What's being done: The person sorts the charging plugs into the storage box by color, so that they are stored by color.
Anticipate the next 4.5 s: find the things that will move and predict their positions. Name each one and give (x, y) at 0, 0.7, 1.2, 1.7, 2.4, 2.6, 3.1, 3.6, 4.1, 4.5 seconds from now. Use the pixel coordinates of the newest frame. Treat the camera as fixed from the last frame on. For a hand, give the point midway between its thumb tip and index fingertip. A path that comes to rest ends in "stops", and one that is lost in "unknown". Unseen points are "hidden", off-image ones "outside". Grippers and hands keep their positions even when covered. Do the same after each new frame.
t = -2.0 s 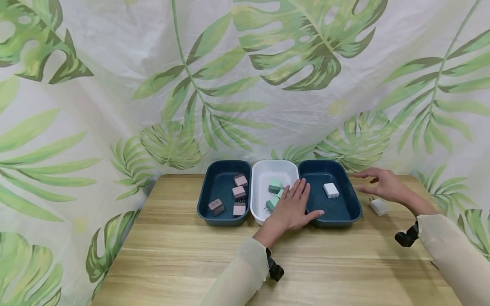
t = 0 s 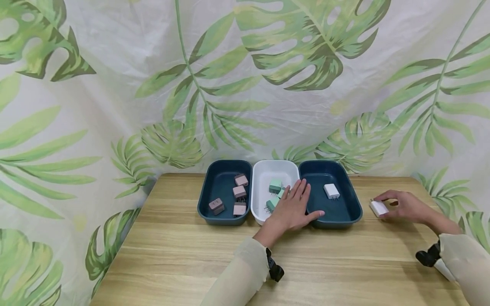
white charging plug: (379, 208) (379, 210) (380, 208) (379, 204) (370, 195) (364, 196) (353, 198) (350, 202) (341, 213) (341, 213)
right hand: (365, 208) (366, 210) (367, 209) (367, 204) (357, 196) (352, 197) (341, 198) (336, 202) (336, 202) (340, 202)

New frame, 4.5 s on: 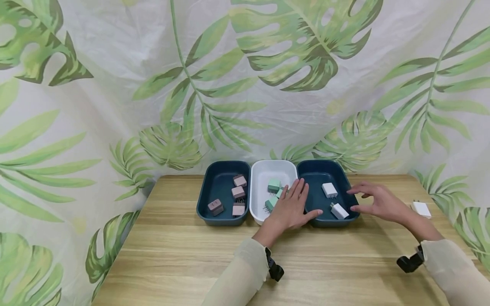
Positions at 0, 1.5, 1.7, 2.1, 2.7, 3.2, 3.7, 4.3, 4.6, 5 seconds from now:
white charging plug: (443, 266) (443, 266) (443, 266) (443, 266) (443, 266) (444, 264) (444, 264) (442, 264) (441, 262) (436, 259)
right hand: (338, 201) (389, 226) (394, 231) (405, 240) (421, 253) (427, 259) (427, 262) (426, 263) (423, 261) (419, 257)

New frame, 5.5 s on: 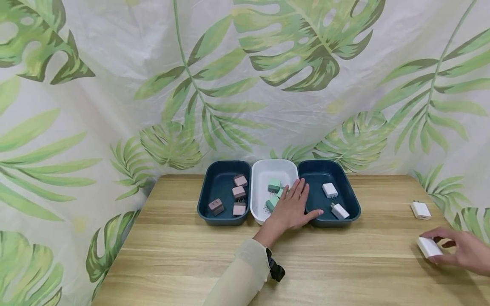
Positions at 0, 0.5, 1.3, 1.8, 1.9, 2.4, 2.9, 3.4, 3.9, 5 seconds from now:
white charging plug: (430, 248) (419, 233) (397, 216) (381, 207) (377, 206) (364, 199) (352, 195) (340, 190) (330, 189) (316, 192)
right hand: (412, 247) (403, 234) (381, 216) (365, 209) (362, 208) (350, 201) (338, 196) (326, 191) (317, 189) (314, 186)

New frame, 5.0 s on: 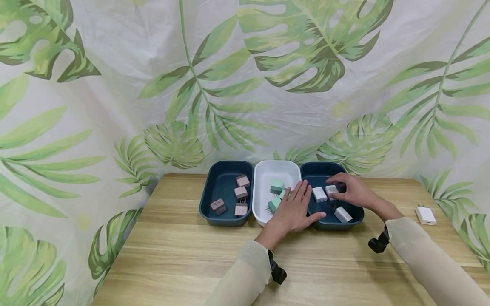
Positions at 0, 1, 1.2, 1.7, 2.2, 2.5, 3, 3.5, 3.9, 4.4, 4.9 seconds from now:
right hand: (317, 188) (338, 189) (344, 188) (362, 194) (381, 200) (389, 204) (400, 209) (408, 214) (408, 215) (406, 220) (406, 221)

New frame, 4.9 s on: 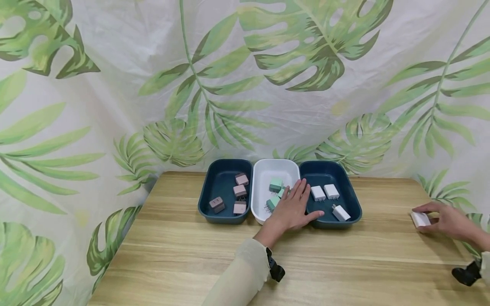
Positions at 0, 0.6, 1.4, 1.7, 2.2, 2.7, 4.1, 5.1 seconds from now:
white charging plug: (420, 219) (419, 222) (410, 216) (403, 213) (394, 207) (384, 204) (345, 200) (330, 203)
right hand: (404, 220) (403, 222) (393, 215) (388, 213) (379, 208) (370, 206) (332, 200) (317, 203)

